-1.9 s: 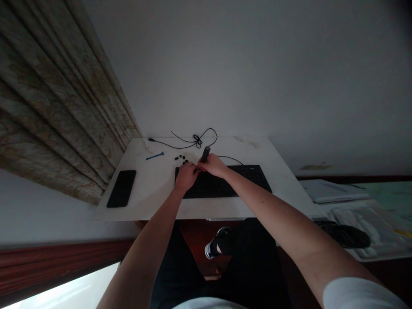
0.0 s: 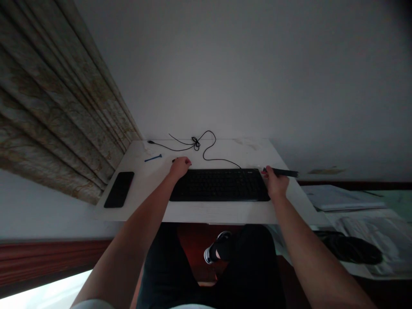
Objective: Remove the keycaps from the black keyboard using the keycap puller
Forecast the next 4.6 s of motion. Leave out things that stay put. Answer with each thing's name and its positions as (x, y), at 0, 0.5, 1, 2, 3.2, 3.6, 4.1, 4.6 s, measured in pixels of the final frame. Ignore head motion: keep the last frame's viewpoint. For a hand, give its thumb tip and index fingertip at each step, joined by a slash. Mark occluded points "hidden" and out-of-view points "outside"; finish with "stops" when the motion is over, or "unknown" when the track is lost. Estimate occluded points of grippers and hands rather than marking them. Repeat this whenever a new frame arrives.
black keycap puller: (280, 173) (281, 173) (273, 164) (206, 159) (202, 160) (204, 160) (209, 139) (280, 173)
left hand: (190, 164)/(190, 165) (194, 171)/(197, 170) (194, 173)/(198, 171) (196, 174)/(199, 173) (198, 174)/(198, 173) (198, 174)/(197, 173) (198, 173)/(197, 173) (195, 170)/(198, 170)
right hand: (266, 167)/(265, 172) (267, 167)/(265, 171) (256, 161)/(256, 165) (200, 167)/(202, 171) (197, 167)/(199, 171) (198, 167)/(199, 172) (202, 146)/(204, 149) (267, 168)/(266, 172)

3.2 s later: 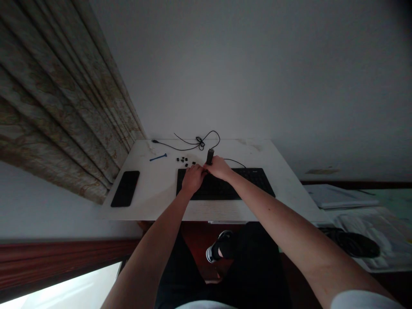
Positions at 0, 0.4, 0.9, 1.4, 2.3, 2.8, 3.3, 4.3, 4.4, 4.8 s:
black keycap puller: (209, 159) (211, 159) (217, 138) (285, 172) (284, 172) (292, 170) (224, 159) (215, 160) stops
left hand: (205, 173)/(204, 172) (205, 173)/(204, 172) (204, 172)/(204, 172) (202, 169)/(204, 169) (202, 163)/(205, 161) (204, 173)/(209, 167) (212, 173)/(211, 164) (208, 173)/(209, 173) stops
right hand: (205, 167)/(206, 170) (206, 166)/(206, 171) (210, 146)/(212, 149) (272, 167)/(271, 171) (270, 168)/(268, 173) (277, 162)/(276, 168) (214, 163)/(217, 169) (209, 167)/(209, 170) stops

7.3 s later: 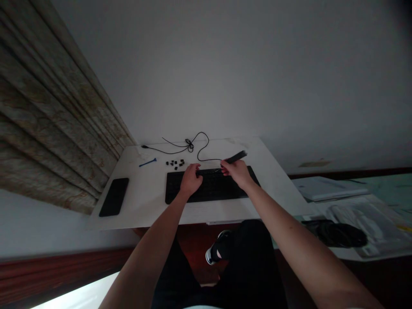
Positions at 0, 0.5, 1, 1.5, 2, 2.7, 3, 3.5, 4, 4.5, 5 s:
black keycap puller: (233, 160) (209, 159) (208, 158) (202, 159) (206, 160) (208, 158) (201, 162) (209, 164) (233, 152) (270, 169) (269, 169)
left hand: (198, 178)/(201, 166) (201, 175)/(202, 167) (198, 174)/(202, 173) (198, 176)/(201, 174) (201, 174)/(202, 174) (200, 172)/(201, 171) (198, 175)/(201, 174) (201, 175)/(201, 175) (197, 174)/(202, 172) (190, 171)/(196, 165) (192, 175)/(196, 175)
right hand: (220, 163)/(221, 164) (201, 165)/(204, 170) (201, 167)/(205, 170) (200, 168)/(201, 168) (201, 169)/(201, 171) (201, 166)/(203, 167) (198, 169)/(199, 170) (200, 169)/(200, 170) (221, 157)/(223, 158) (255, 167)/(256, 171) (255, 168)/(255, 173)

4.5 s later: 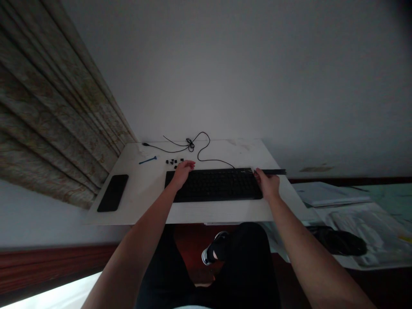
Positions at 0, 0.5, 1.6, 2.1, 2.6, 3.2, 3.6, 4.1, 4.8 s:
black keycap puller: (270, 172) (269, 172) hidden (258, 163) (214, 159) (210, 160) (213, 162) (215, 153) (272, 173)
small black keycap: (193, 164) hidden (178, 162) stops
left hand: (189, 170)/(195, 165) (191, 174)/(195, 175) (201, 171)/(205, 169) (199, 173)/(204, 168) (203, 174)/(205, 170) (201, 174)/(205, 173) (205, 175)/(206, 174) (205, 175)/(205, 174) (202, 169)/(204, 168)

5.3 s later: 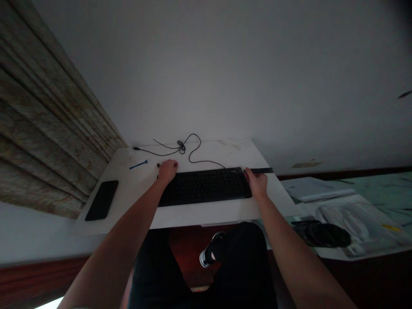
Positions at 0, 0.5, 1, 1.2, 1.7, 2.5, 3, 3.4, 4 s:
black keycap puller: (259, 171) (260, 171) (250, 162) (220, 159) (206, 161) (201, 161) (201, 159) (208, 164) (206, 150)
small black keycap: (183, 167) (174, 164) stops
left hand: (176, 166)/(178, 165) (196, 174)/(200, 169) (194, 177)/(199, 168) (198, 177)/(199, 166) (196, 174)/(199, 173) (196, 175)/(199, 176) (195, 175)/(200, 174) (199, 176)/(200, 176) (199, 173)/(200, 172)
right hand: (245, 169)/(245, 174) (246, 168)/(247, 173) (235, 163)/(236, 166) (210, 164)/(212, 167) (198, 169)/(201, 173) (198, 169)/(200, 169) (197, 168)/(200, 168) (198, 170)/(199, 170) (200, 159)/(200, 160)

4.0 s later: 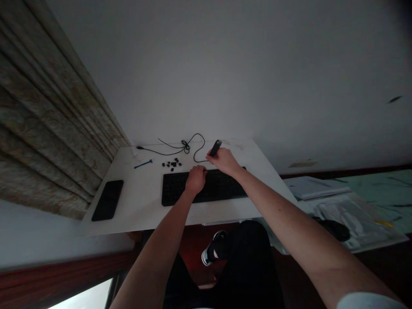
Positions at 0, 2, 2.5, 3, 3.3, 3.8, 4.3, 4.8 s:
black keycap puller: (214, 149) (264, 169) (265, 169) (249, 164) (221, 164) (217, 161) (216, 159) (215, 164)
left hand: (205, 172)/(206, 172) (180, 164)/(181, 163) (201, 173)/(206, 169) (205, 175)/(208, 169) (213, 175)/(211, 169) (207, 175)/(207, 174) stops
right hand: (208, 158)/(208, 159) (251, 167)/(250, 172) (252, 167)/(252, 170) (235, 165)/(236, 166) (213, 167)/(214, 170) (210, 168)/(211, 171) (207, 168)/(208, 169) (208, 169)/(208, 172)

